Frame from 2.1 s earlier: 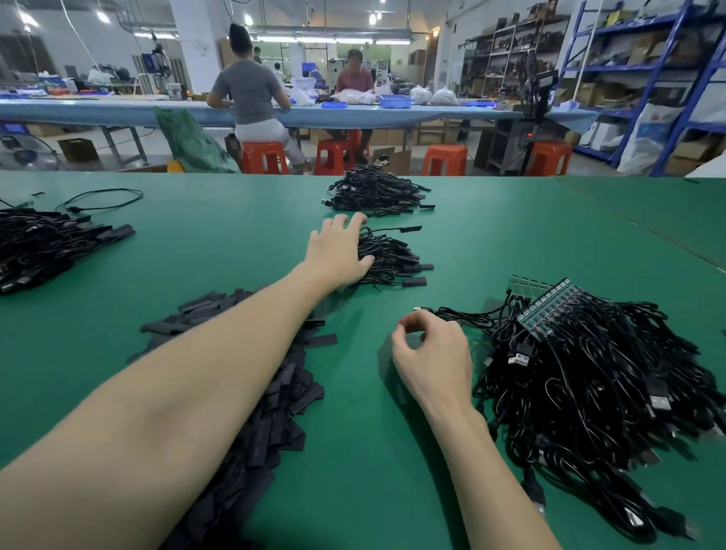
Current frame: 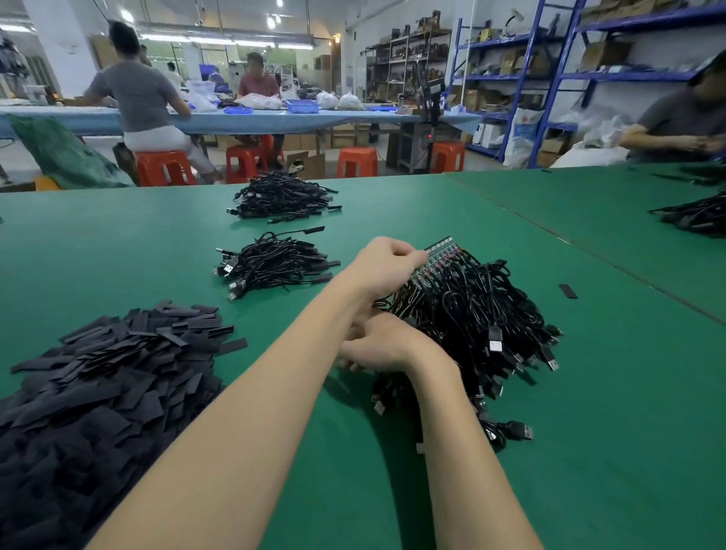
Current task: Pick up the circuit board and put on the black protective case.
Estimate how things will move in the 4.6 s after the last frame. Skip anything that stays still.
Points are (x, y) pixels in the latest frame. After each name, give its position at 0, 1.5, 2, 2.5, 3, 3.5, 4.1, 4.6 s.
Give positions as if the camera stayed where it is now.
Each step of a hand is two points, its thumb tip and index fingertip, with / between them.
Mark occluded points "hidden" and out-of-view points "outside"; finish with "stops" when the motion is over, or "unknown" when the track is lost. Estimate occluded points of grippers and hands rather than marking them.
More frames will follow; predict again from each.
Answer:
green circuit board strip with black cables: (429, 259) (351, 255) (359, 247) (344, 231) (292, 253) (256, 343) (303, 335) (315, 332)
left hand: (426, 252)/(421, 275) (378, 227)/(359, 236) (402, 203)/(384, 234) (387, 179)/(388, 188) (359, 216)/(358, 224) (312, 326)/(306, 333) (314, 278)/(286, 324) (326, 273)/(295, 319)
right hand: (338, 347)/(340, 346) (445, 253)/(456, 257) (438, 270)/(448, 273) (428, 263)/(432, 257) (415, 296)/(442, 319) (378, 312)/(401, 357) (306, 317)/(314, 333) (314, 317)/(318, 319)

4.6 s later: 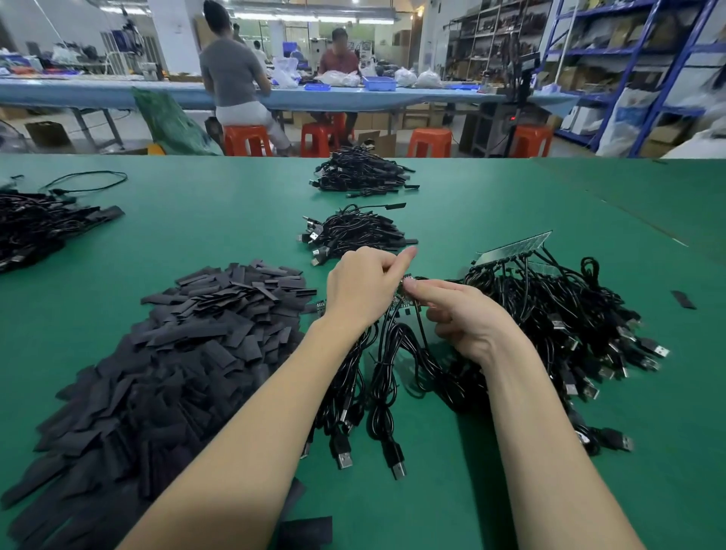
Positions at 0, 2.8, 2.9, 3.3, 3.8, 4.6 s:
green circuit board strip with black cables: (394, 303) (372, 326) stops
small circuit board with black USB cable: (429, 361) hidden (397, 355) stops
black protective sleeve: hidden hidden hidden (407, 247) (405, 258) (403, 276)
right hand: (401, 286)/(401, 290) (295, 264)/(300, 255) (302, 233)/(308, 227) (397, 253)/(397, 240) (398, 262)/(402, 246) (402, 285)/(400, 267)

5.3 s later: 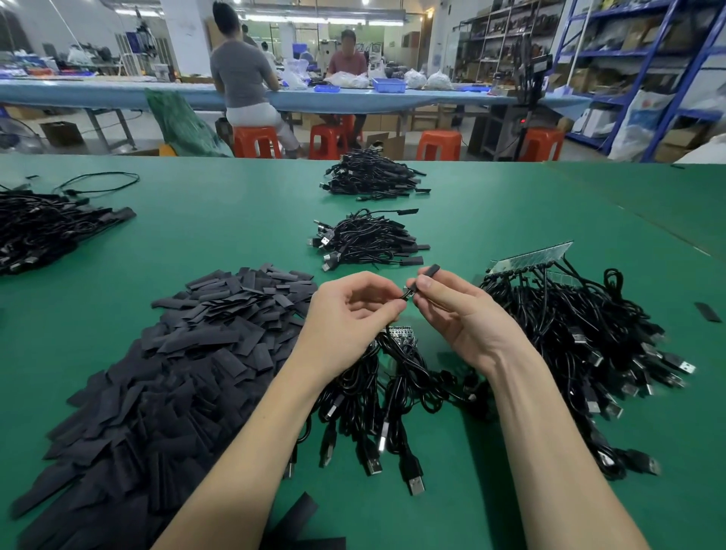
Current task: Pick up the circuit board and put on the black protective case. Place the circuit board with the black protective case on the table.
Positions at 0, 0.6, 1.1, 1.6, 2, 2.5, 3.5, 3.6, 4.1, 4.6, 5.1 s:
green circuit board strip with black cables: (395, 337) (395, 337) (395, 337) (395, 337) (395, 337) (395, 337) (395, 337) (395, 337) (395, 337) (388, 337) (363, 335)
small circuit board with black USB cable: (413, 367) (404, 357) (406, 355) (410, 355) (409, 354) (422, 354) (392, 251) (389, 250) (389, 250) (389, 250) hidden
black protective sleeve: (424, 278) (407, 265) (408, 266) (408, 270) (404, 275) (442, 254) (414, 257) stops
left hand: (403, 308)/(402, 297) (396, 292)/(389, 286) (397, 291)/(391, 287) (397, 295)/(392, 288) (396, 297)/(392, 292) (427, 323)/(418, 299) (379, 267)/(375, 250) (379, 267)/(373, 255) (391, 266)/(384, 261) (392, 308)/(381, 317) (403, 312)/(401, 309)
right hand: (418, 285)/(415, 275) (400, 272)/(406, 243) (410, 266)/(411, 243) (410, 263)/(411, 245) (408, 263)/(406, 250) (453, 239)/(455, 228) (447, 282)/(447, 289) (445, 284)/(446, 291) (412, 317)/(417, 320) (399, 320)/(409, 328) (402, 313)/(399, 311)

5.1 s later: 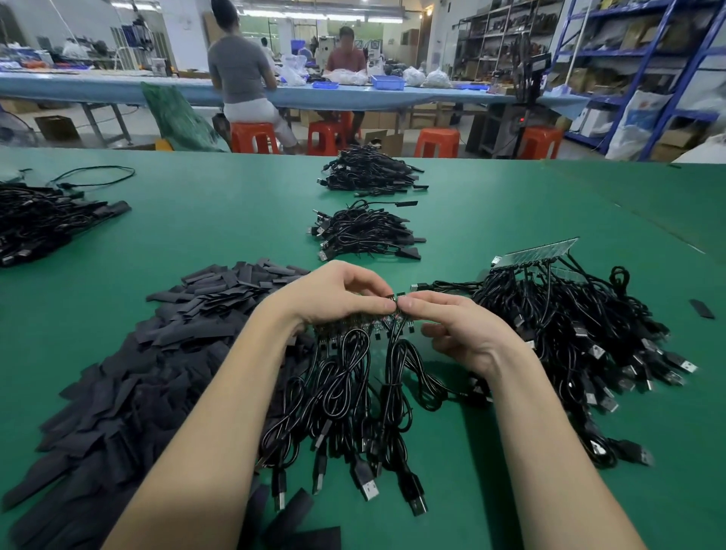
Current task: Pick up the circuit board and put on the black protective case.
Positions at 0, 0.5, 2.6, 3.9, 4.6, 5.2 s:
left hand: (399, 306)/(397, 303) (389, 305)/(388, 300) (385, 296)/(384, 289) (402, 305)/(409, 298) (403, 305)/(396, 291) (409, 314)/(408, 305)
right hand: (398, 307)/(395, 306) (407, 293)/(424, 307) (329, 252)/(330, 253) (433, 284)/(434, 268) (424, 294)/(422, 282) (427, 282)/(420, 287)

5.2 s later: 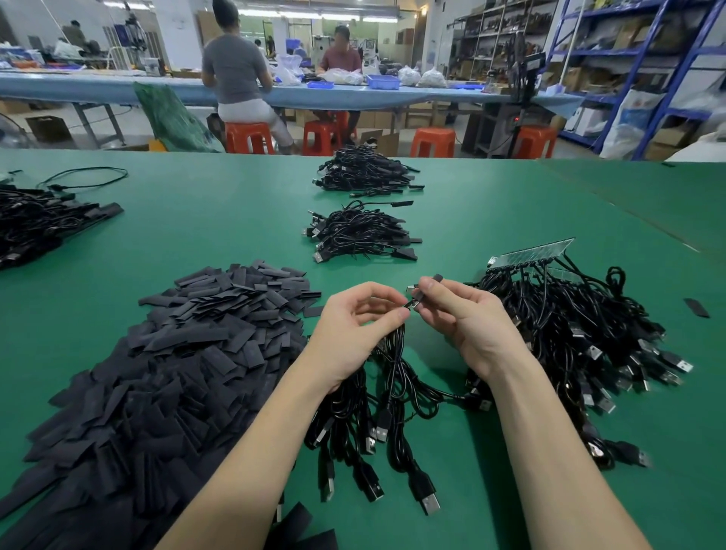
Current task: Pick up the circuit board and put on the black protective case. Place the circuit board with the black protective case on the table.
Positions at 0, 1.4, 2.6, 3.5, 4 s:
green circuit board strip with black cables: hidden (363, 341) (363, 341) (350, 333) (350, 337)
small circuit board with black USB cable: (394, 369) (388, 365) (377, 240) hidden hidden
black protective sleeve: (428, 287) (405, 285) (401, 241) stops
left hand: (406, 316)/(405, 307) (393, 303)/(389, 299) (361, 244)/(368, 242) (375, 314)/(372, 315) (383, 319)/(381, 317)
right hand: (423, 284)/(417, 288) (405, 281)/(406, 267) (397, 307)/(394, 313) (375, 307)/(381, 310) (381, 311)/(379, 317)

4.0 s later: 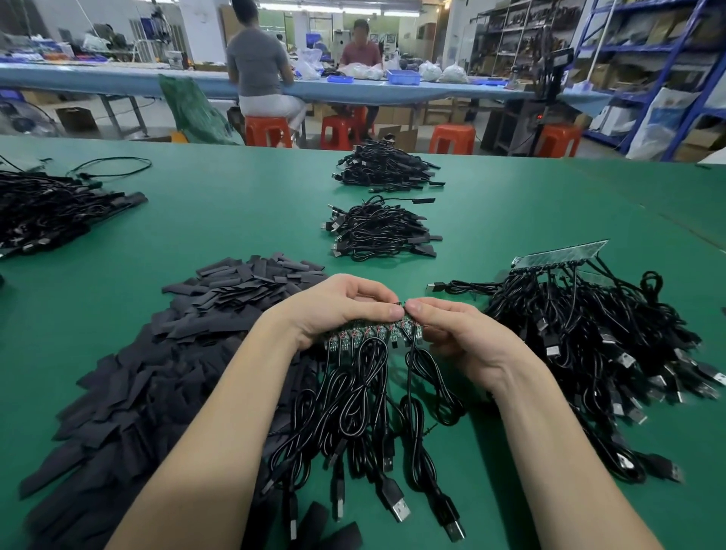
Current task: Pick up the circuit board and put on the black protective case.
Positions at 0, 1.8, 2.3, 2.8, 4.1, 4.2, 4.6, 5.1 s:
green circuit board strip with black cables: (372, 333) (358, 348) stops
black protective sleeve: hidden hidden (412, 238) (450, 262) (440, 283) (437, 283) (444, 277) (439, 277)
right hand: (403, 308)/(399, 315) (290, 295)/(281, 288) (407, 249)/(417, 249) (447, 265)/(447, 250) (439, 287)/(438, 268) (435, 289)/(433, 271) (438, 281)/(435, 272) (435, 281)/(430, 276)

